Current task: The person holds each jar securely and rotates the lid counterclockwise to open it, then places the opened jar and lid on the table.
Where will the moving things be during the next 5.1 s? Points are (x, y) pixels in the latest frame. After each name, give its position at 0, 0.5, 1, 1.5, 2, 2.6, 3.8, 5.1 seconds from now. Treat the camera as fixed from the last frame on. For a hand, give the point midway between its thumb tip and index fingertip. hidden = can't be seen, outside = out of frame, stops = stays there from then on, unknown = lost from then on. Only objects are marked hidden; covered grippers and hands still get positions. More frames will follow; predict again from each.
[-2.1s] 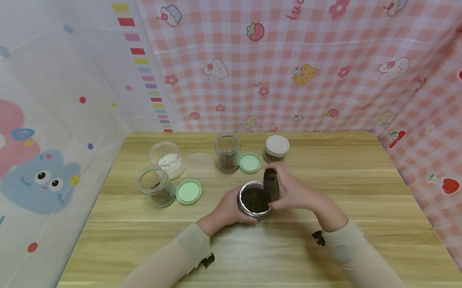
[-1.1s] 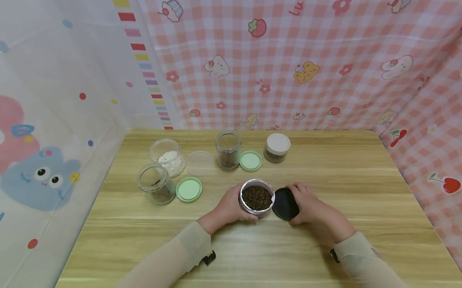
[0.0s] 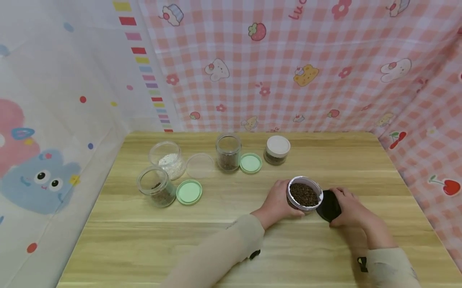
wide foil-rimmed jar of coffee beans: (303, 196) (322, 194) (329, 191) (329, 189) (331, 188) (336, 189) stops
black lid: (329, 206) (347, 201) (351, 198) (351, 198) (354, 199) (360, 200) stops
small clear jar of coffee beans: (276, 158) (276, 158) (276, 158) (276, 158) (276, 158) (276, 158) (276, 157) (268, 181)
white lid: (278, 146) (278, 146) (278, 146) (278, 146) (278, 146) (278, 146) (278, 145) (273, 169)
left hand: (296, 195) (312, 194) (316, 191) (316, 190) (317, 185) (269, 160) (270, 151) (265, 174)
right hand: (323, 204) (340, 200) (344, 198) (346, 198) (349, 194) (310, 153) (280, 149) (277, 177)

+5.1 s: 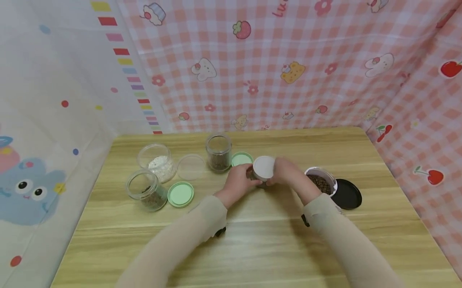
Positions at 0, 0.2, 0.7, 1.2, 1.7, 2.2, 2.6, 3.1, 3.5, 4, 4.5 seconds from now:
small clear jar of coffee beans: (260, 179) (258, 188) (249, 211) (247, 215) (239, 211) (238, 211) (237, 211) (239, 215) stops
white lid: (264, 167) (261, 176) (250, 197) (247, 200) (244, 200) (244, 200) (243, 201) (244, 207) stops
left hand: (257, 173) (253, 181) (241, 202) (238, 201) (246, 202) (247, 201) (246, 201) (246, 205) stops
right hand: (269, 175) (264, 185) (251, 203) (251, 201) (241, 200) (241, 199) (240, 200) (239, 206) (240, 204) (238, 205) (236, 206)

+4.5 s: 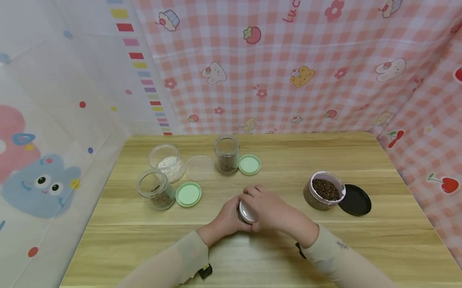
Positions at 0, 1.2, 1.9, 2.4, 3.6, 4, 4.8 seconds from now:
small clear jar of coffee beans: (244, 217) (243, 215) (243, 215) (242, 215) (243, 215) (244, 216) (253, 211)
white lid: (248, 210) (248, 207) (248, 207) (249, 207) (249, 207) (250, 209) (279, 199)
right hand: (243, 208) (244, 205) (243, 205) (243, 206) (243, 206) (245, 209) (274, 195)

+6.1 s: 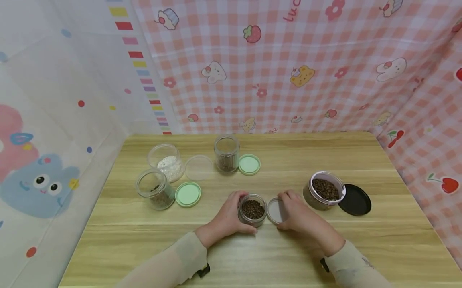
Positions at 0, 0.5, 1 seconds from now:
small clear jar of coffee beans: (252, 210) (248, 196) (246, 189)
white lid: (277, 210) (271, 197) (268, 189)
left hand: (251, 208) (247, 193) (245, 187)
right hand: (274, 207) (269, 194) (266, 187)

